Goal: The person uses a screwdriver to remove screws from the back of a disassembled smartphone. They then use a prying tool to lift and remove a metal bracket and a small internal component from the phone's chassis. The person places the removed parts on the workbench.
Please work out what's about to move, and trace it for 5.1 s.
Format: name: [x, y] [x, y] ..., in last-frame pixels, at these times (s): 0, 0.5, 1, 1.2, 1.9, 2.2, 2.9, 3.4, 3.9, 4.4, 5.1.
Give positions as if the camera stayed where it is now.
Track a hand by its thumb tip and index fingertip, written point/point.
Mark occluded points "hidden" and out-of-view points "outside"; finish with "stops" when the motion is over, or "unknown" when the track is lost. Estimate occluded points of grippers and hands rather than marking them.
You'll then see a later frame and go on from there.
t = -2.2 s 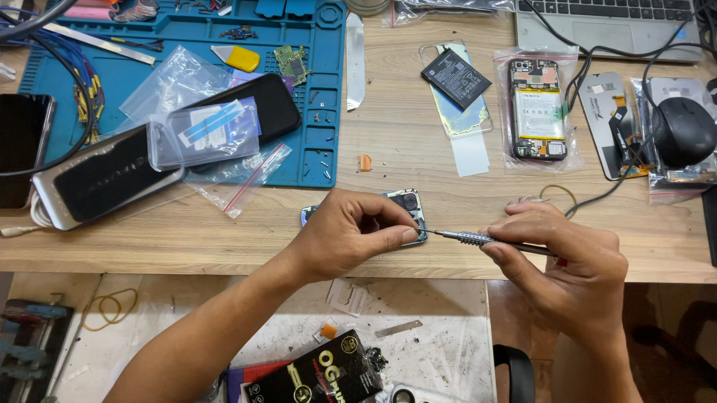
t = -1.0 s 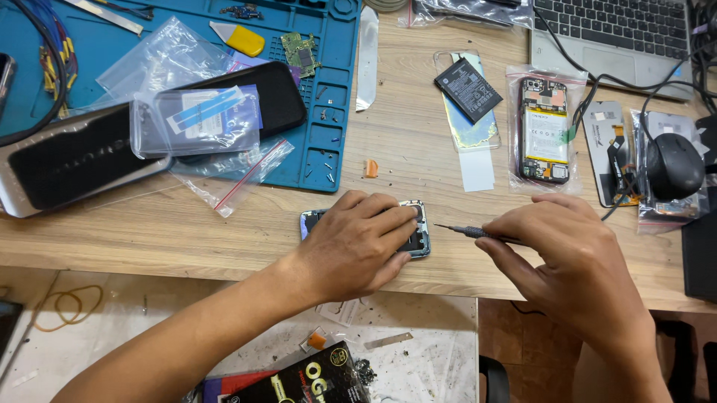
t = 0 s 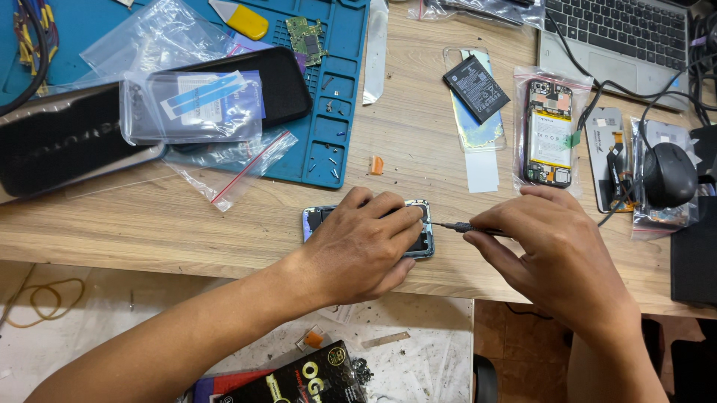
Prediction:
silver precision screwdriver: [482, 229] [470, 223] [461, 218] [464, 218] [465, 215] [469, 216] [468, 217] [487, 225] [486, 257] [479, 255] [476, 253]
left hand: [413, 262]/[410, 231] [417, 263]/[411, 235] [415, 265]/[414, 233] [415, 262]/[416, 231] [413, 259]/[416, 232] [413, 257]/[418, 232] [412, 256]/[419, 231] [406, 256]/[421, 229] [398, 270]/[424, 236] stops
right hand: [470, 236]/[477, 232] [441, 223]/[483, 231] [449, 221]/[468, 231] [450, 220]/[475, 231] [451, 221]/[472, 228] [453, 223]/[477, 228] [451, 221]/[478, 230] [471, 230]/[477, 228] [479, 263]/[482, 265] [478, 259]/[473, 261] [470, 255]/[473, 257]

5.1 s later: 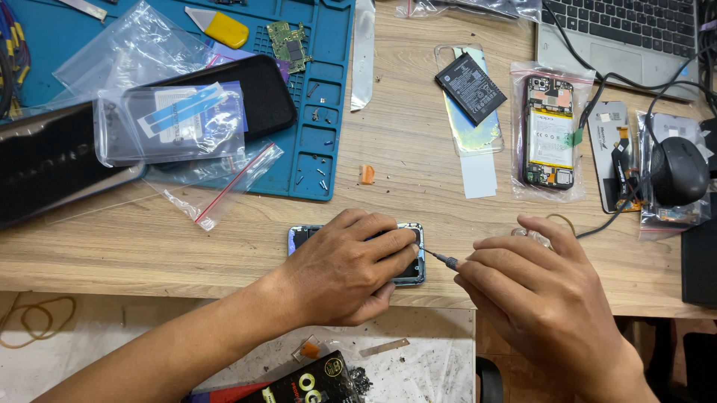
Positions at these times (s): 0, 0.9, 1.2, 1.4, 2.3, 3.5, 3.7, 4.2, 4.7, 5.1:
silver precision screwdriver: [468, 271] [455, 251] [452, 250] [453, 247] [459, 250] [519, 291] [521, 298] [502, 324] [487, 333] [484, 327]
left hand: [389, 288]/[414, 250] [388, 288]/[411, 258] [387, 290]/[410, 259] [389, 290]/[410, 262] [386, 290]/[404, 264] [441, 270]/[445, 263] [440, 266]/[438, 267] [412, 291]/[422, 231] [391, 303]/[391, 218] [391, 299]/[390, 215]
right hand: [462, 273]/[465, 276] [437, 273]/[447, 250] [440, 250]/[465, 252] [423, 262]/[465, 245] [432, 254]/[481, 253] [506, 300]/[526, 286] [506, 306]/[523, 294] [485, 332]/[505, 317] [474, 346]/[495, 324] [470, 335]/[491, 318]

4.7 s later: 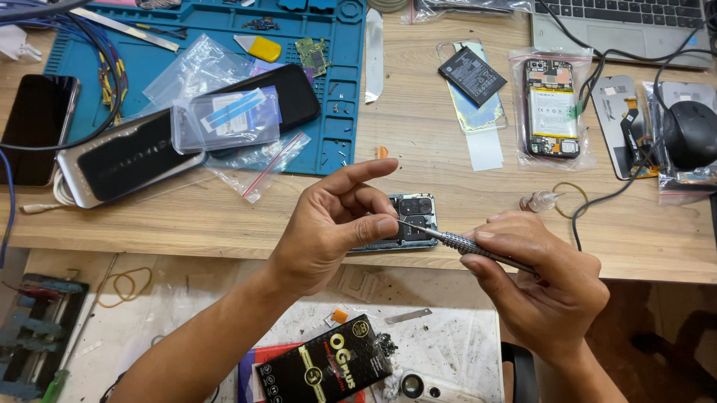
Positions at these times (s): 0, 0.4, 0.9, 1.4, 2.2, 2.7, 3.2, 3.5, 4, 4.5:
silver precision screwdriver: [476, 247] [475, 245] [485, 241] [500, 249] [459, 251] [471, 232] [478, 211] [476, 205] [466, 195] [464, 194]
opened blue smartphone with black battery: [375, 224] [375, 224] [375, 224] [377, 223] [391, 212] [393, 214] [433, 222] stops
small black camera cover bracket: [416, 206] [416, 206] [416, 206] [413, 205] [404, 176] [407, 175] [415, 183] stops
left hand: [395, 226]/[395, 166] [396, 226]/[394, 165] [370, 200]/[396, 158] [331, 263]/[333, 192] [387, 241]/[387, 231] [351, 215]/[336, 219] [402, 234]/[388, 245] [377, 205]/[359, 205] [416, 264]/[411, 223] [414, 261]/[410, 223]
right hand: [466, 259]/[483, 239] [464, 253]/[480, 237] [478, 249]/[494, 230] [499, 249]/[511, 236] [455, 258]/[467, 241] [471, 239]/[480, 225] [478, 215]/[485, 204] [472, 211]/[479, 202] [464, 195]/[469, 196] [461, 194]/[464, 195]

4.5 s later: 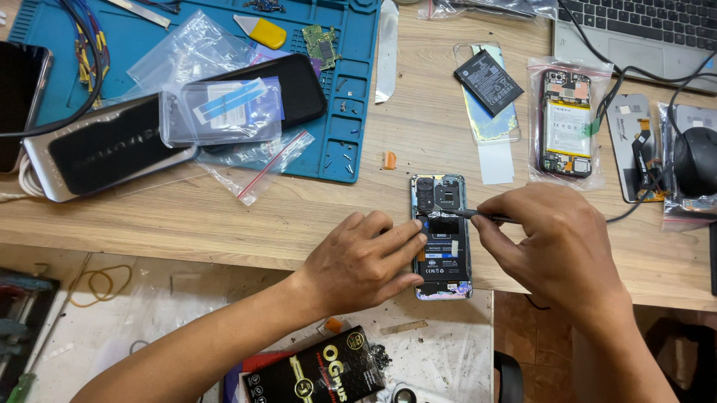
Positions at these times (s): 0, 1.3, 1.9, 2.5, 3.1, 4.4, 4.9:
silver precision screwdriver: [482, 215] [478, 197] [482, 199] [486, 201] [474, 207] [444, 198] [442, 198]
left hand: [422, 280]/[420, 240] [420, 279]/[420, 239] [421, 280]/[421, 240] [421, 281]/[421, 240] [422, 281]/[421, 240] [421, 280]/[419, 239] [436, 313]/[419, 240]
right hand: [479, 214]/[483, 216] [448, 213]/[468, 179] [470, 212]/[467, 184] [467, 207]/[469, 186] [452, 209]/[460, 208] [432, 208]/[428, 197] [430, 207]/[433, 183]

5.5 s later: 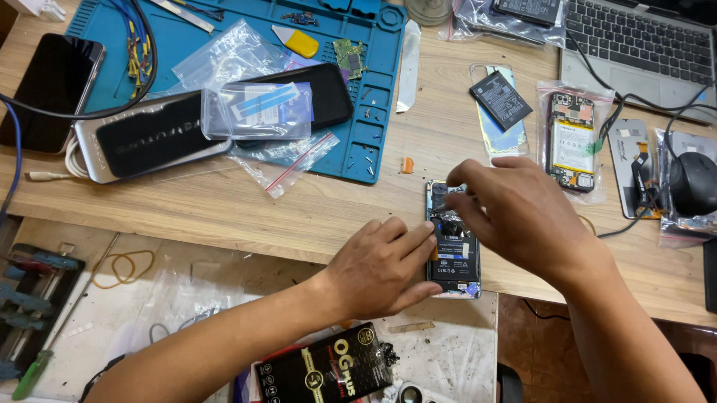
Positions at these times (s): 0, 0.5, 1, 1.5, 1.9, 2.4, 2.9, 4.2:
silver precision screwdriver: [465, 200] [468, 201] [471, 200] [482, 187] [466, 202] [474, 178] [473, 178] [469, 163]
left hand: [442, 290]/[431, 241] [434, 281]/[431, 241] [434, 277]/[430, 240] [433, 277]/[432, 241] [412, 223]/[404, 213] [382, 211]/[366, 210] [441, 288]/[439, 237] [439, 286]/[439, 239]
right hand: [451, 205]/[455, 183] [455, 206]/[460, 194] [463, 215]/[451, 188] [471, 194]/[479, 188] [455, 209]/[460, 199] [460, 183]/[471, 181] [462, 181]/[472, 180] [452, 179]/[449, 144]

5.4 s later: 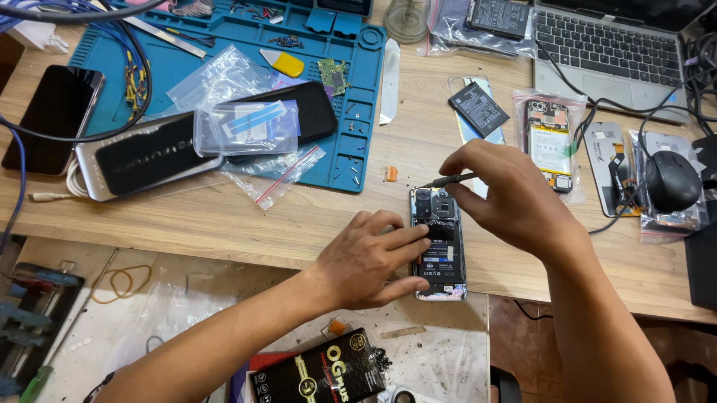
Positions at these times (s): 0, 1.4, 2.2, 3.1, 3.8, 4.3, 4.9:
silver precision screwdriver: [459, 178] [449, 270] [453, 270] [481, 269] stops
small black camera cover bracket: [423, 204] hidden [420, 202] [396, 219] [403, 216] [410, 222] hidden
left hand: [428, 282]/[425, 243] [423, 222]/[413, 212] [415, 209]/[435, 195] [383, 223]/[405, 197] [395, 224]/[420, 184] [398, 228]/[430, 191] [398, 234]/[428, 205]
right hand: [452, 186]/[440, 174] [452, 276]/[440, 258] [451, 276]/[442, 256] [475, 281]/[479, 260] stops

